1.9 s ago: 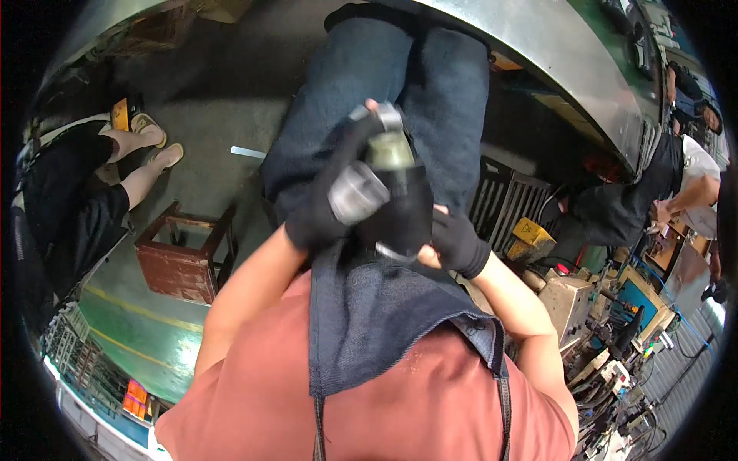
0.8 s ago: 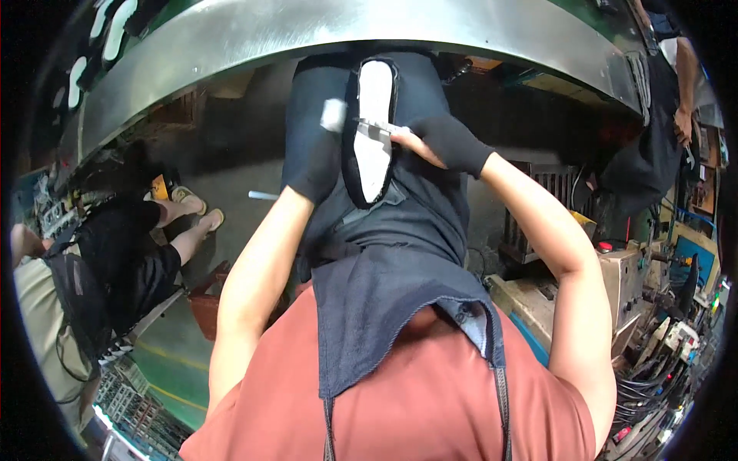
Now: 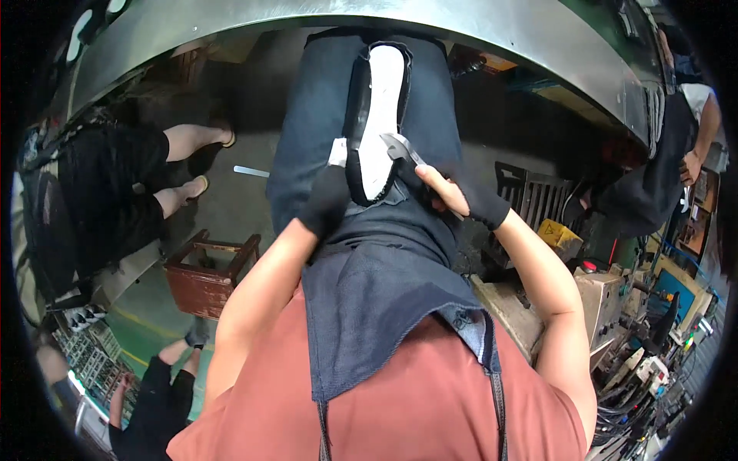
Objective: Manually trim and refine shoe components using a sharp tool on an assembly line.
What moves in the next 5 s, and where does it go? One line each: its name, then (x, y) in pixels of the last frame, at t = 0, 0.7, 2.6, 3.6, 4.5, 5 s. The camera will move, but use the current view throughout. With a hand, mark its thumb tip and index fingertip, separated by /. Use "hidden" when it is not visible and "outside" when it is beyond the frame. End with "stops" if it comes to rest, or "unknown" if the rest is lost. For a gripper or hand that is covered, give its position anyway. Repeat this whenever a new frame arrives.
metal lasting pliers with hammer head: (409, 157) (367, 161) (415, 166) (400, 204) (436, 127) (442, 136)
black shoe with white insole: (378, 122) (377, 114) (394, 146) (417, 111) (413, 123) (418, 138)
left hand: (356, 163)/(362, 153) (381, 159)/(361, 127) (402, 110)/(396, 90) (417, 157)/(366, 87) (410, 103)/(384, 81) (428, 150)/(390, 84)
right hand: (420, 168)/(425, 191) (386, 189)/(406, 185) (429, 177)/(437, 170) (428, 225)/(439, 199) (445, 145)/(451, 143) (453, 161)/(466, 152)

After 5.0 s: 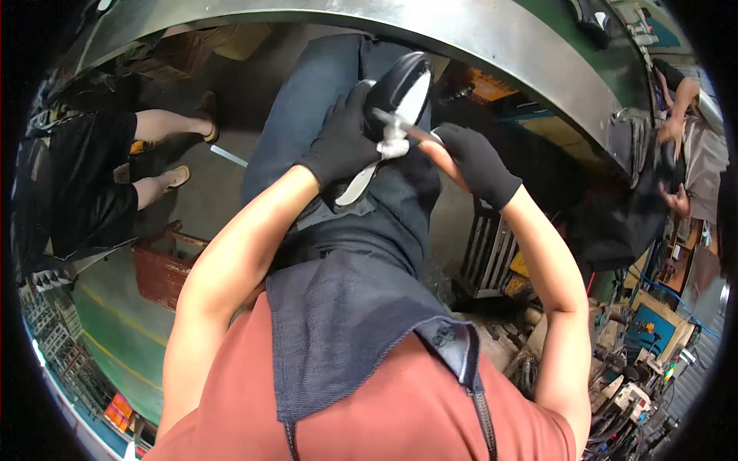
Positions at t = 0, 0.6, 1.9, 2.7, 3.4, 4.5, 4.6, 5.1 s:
metal lasting pliers with hammer head: (412, 130) (467, 156) (452, 143) (415, 130) (404, 144) (369, 203) (370, 200) (356, 242)
black shoe with white insole: (386, 129) (379, 138) (378, 135) outside outside hidden hidden hidden
black shoe with white insole: hidden hidden (604, 23) outside outside (344, 173) (341, 173) (330, 250)
left hand: (398, 150)/(370, 83) (404, 156)/(357, 92) (390, 160)/(358, 109) outside outside (341, 83)/(390, 126) (338, 80)/(387, 122) (342, 283)/(328, 201)
right hand: (420, 154)/(435, 149) (474, 165)/(454, 201) (454, 156)/(422, 176) (424, 130)/(414, 126) (407, 147)/(390, 149) (382, 211)/(364, 234) (376, 206)/(359, 233) (347, 333)/(354, 306)

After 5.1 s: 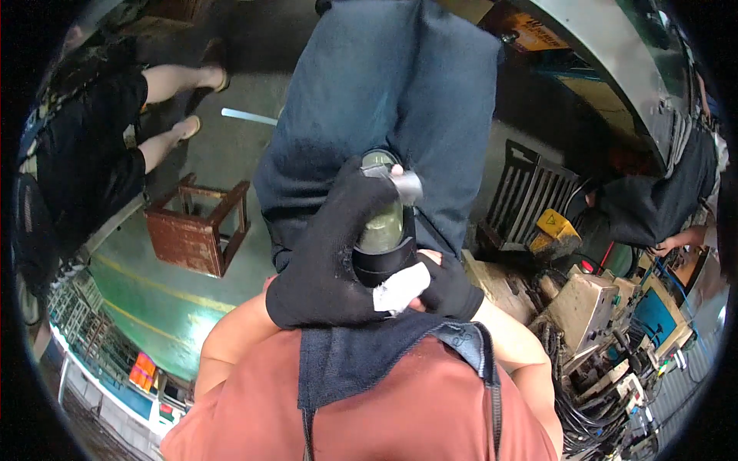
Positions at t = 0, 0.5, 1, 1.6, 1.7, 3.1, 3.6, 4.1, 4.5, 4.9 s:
metal lasting pliers with hammer head: (423, 219) (405, 261) (456, 116) (455, 138) (418, 127) (378, 305) (406, 276) (495, 206) (476, 188) (449, 166)
black shoe with white insole: (383, 219) (386, 201) (401, 144) (397, 138) (375, 134) (414, 136) (413, 133) (332, 161) (429, 136) (432, 117)
left hand: (414, 274)/(405, 181) (358, 153)/(364, 111) (380, 144)/(368, 102) (382, 117)/(367, 74) (368, 129)/(364, 89) (404, 209)/(362, 145) (400, 208)/(362, 144) (332, 193)/(316, 108) (404, 174)/(394, 129) (407, 133)/(373, 101)
right hand: (396, 306)/(403, 277) (416, 275)/(414, 243) (462, 126)/(463, 152) (469, 170)/(497, 176) (447, 177)/(472, 165) (398, 290)/(418, 262) (413, 263)/(430, 232) (487, 231)/(489, 240) (484, 218)/(487, 226) (471, 171)/(485, 158)

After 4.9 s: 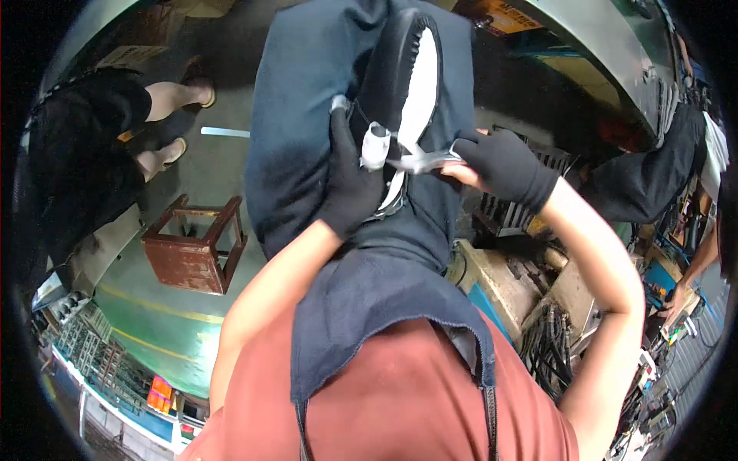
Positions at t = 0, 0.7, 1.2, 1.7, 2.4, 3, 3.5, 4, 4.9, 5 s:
metal lasting pliers with hammer head: (424, 161) (433, 147) (350, 267) (391, 175) (377, 189) (428, 148) (444, 94) (697, 241) (634, 193) (457, 82)
black shoe with white insole: (401, 113) (371, 111) (389, 129) (389, 131) (382, 122) outside hidden hidden hidden hidden
black shoe with white insole: hidden hidden hidden hidden hidden hidden hidden outside (360, 61) (370, 58)
left hand: (377, 134)/(340, 105) (342, 131)/(352, 130) (393, 148)/(361, 95) (402, 181)/(344, 91) (398, 175)/(335, 88) outside unknown
right hand: (448, 163)/(462, 148) (448, 166)/(453, 184) (391, 289)/(419, 265) (415, 211)/(439, 195) (404, 204)/(427, 187) (431, 151)/(413, 175) (443, 109)/(429, 102) (720, 228)/(714, 174) (633, 243)/(559, 197) (458, 126)/(425, 109)

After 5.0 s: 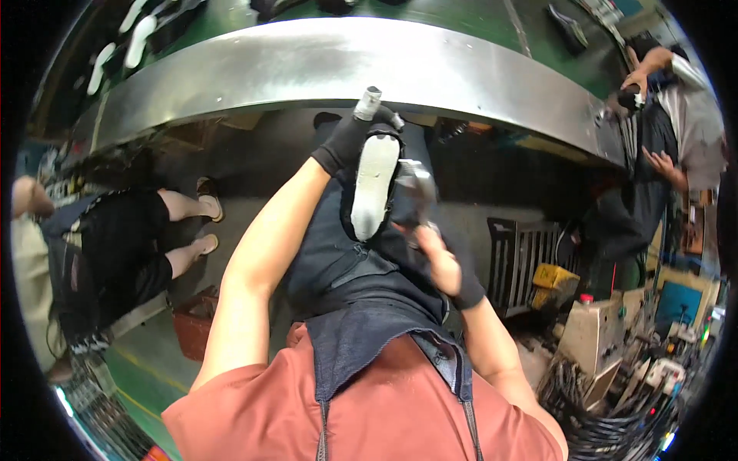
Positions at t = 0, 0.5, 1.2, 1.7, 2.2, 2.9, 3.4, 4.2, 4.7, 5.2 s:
metal lasting pliers with hammer head: (419, 202) (372, 213) (384, 202) (396, 191) (403, 186) (358, 188) (409, 261) (390, 257) (436, 256) (405, 222)
black shoe with white insole: (372, 184) (371, 194) (364, 265) (366, 195) (374, 207) (367, 205) (377, 208) (378, 203) (387, 213) (391, 196)
left hand: (372, 93)/(399, 124) (370, 156)/(381, 154) (379, 268)/(335, 221) (331, 177)/(347, 173) (364, 226)/(348, 196) (373, 187)/(351, 160) (373, 240)/(352, 222) (378, 254)/(345, 215) (381, 228)/(366, 202) (391, 241)/(354, 204)
right hand: (420, 229)/(403, 221) (363, 241)/(364, 242) (397, 331)/(397, 306) (405, 206)/(410, 237) (412, 198)/(424, 213) (387, 217)/(397, 211) (421, 273)/(431, 283) (403, 270)/(417, 261) (447, 273)/(451, 281) (420, 231)/(432, 219)

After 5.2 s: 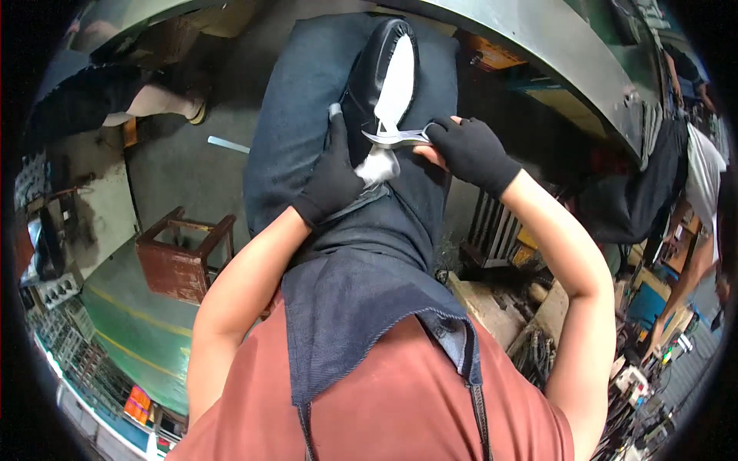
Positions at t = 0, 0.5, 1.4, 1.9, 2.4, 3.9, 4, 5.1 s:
metal lasting pliers with hammer head: (400, 138) (401, 123) (410, 122) (375, 137) (389, 144) (404, 99) (408, 102) (364, 128)
black shoe with white insole: (385, 104) (371, 96) (385, 113) (371, 105) (379, 117) hidden hidden hidden
black shoe with white insole: hidden hidden hidden hidden hidden outside outside (362, 100)
left hand: (378, 160)/(336, 110) (356, 120)/(331, 80) (362, 80)/(379, 94) (377, 112)/(349, 72) (384, 159)/(350, 76) outside outside (338, 18)/(396, 55)
right hand: (419, 152)/(434, 140) (417, 132)/(449, 149) (424, 142)/(438, 162) (401, 167)/(437, 158) (402, 179)/(426, 171) (423, 99)/(412, 100) (425, 100)/(413, 103) (359, 166)/(350, 177)

